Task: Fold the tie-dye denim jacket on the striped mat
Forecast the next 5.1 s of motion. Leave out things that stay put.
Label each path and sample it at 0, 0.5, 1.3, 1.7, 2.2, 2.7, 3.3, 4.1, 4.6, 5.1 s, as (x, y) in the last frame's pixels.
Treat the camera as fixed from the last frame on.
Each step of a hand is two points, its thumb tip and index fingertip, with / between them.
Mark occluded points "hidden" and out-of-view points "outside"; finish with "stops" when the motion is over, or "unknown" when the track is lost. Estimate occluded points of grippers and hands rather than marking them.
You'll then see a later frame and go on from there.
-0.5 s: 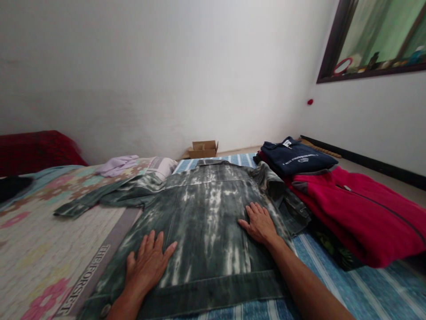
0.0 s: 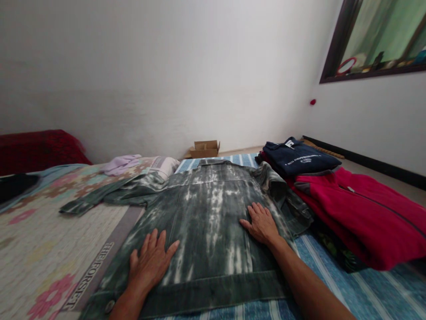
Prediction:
left hand: (174, 244)/(163, 233) (174, 244)/(162, 233) (175, 242)/(164, 234) (217, 226)/(212, 214) (241, 212)/(234, 201) (242, 212)/(234, 201) unknown

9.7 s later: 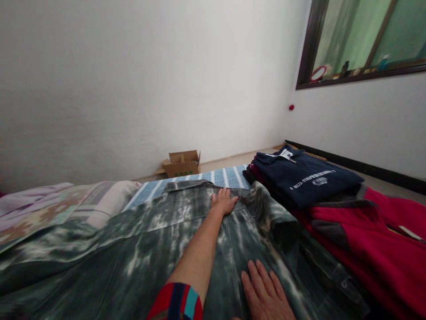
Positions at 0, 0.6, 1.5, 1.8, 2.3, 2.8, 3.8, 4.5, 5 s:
left hand: (237, 196)/(230, 190) (238, 197)/(232, 193) (291, 227)/(276, 195) (278, 227)/(278, 201) (278, 226)/(279, 210) (286, 226)/(286, 225) (264, 201)/(263, 208) (274, 227)/(278, 221) (264, 223)/(271, 224)
right hand: (231, 319)/(239, 275) (230, 317)/(237, 274) (238, 315)/(235, 269) (239, 313)/(232, 270) (238, 306)/(231, 272) (241, 302)/(233, 271) (238, 311)/(236, 266) (233, 314)/(234, 270) (240, 316)/(238, 269)

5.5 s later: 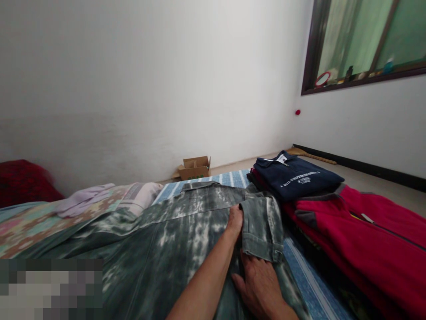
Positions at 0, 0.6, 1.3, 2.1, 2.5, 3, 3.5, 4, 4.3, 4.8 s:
green tie-dye denim jacket: (198, 255) (198, 256) (194, 256) (181, 264) (177, 261) (177, 264) (179, 272) (182, 268) (175, 273) (175, 276)
right hand: (239, 275)/(238, 254) (239, 276)/(239, 258) (283, 269)/(290, 276) (260, 271)/(259, 274) (223, 293)/(218, 291) (208, 318)/(194, 304) outside unknown

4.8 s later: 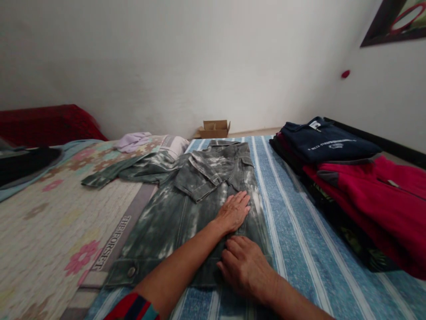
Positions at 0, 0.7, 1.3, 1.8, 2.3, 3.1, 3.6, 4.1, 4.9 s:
left hand: (248, 208)/(250, 198) (247, 208)/(249, 202) (247, 280)/(245, 254) (241, 292)/(246, 274) (237, 287)/(240, 290) (238, 296)/(239, 289) (239, 266)/(236, 264) (238, 208)/(234, 195) (233, 211)/(230, 197)
right hand: (220, 263)/(224, 265) (237, 276)/(230, 272) (278, 275)/(273, 265) (278, 284)/(272, 268) (278, 286)/(271, 298) (275, 282)/(273, 293) (242, 200)/(238, 204) (235, 193)/(231, 193) (233, 192)/(228, 186)

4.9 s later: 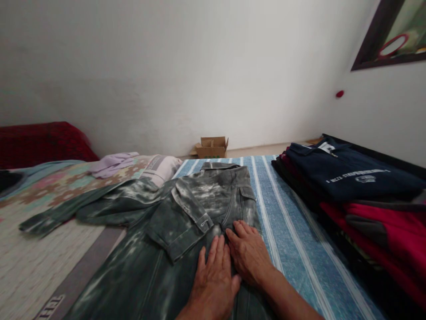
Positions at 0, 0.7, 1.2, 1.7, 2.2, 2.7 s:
green tie-dye denim jacket: (198, 240) (205, 231) (207, 227) (208, 226) (208, 226) hidden
left hand: (232, 277)/(228, 247) (244, 168)/(242, 167) (250, 164)/(248, 161) (250, 167)/(247, 164) (244, 167)/(238, 173) unknown

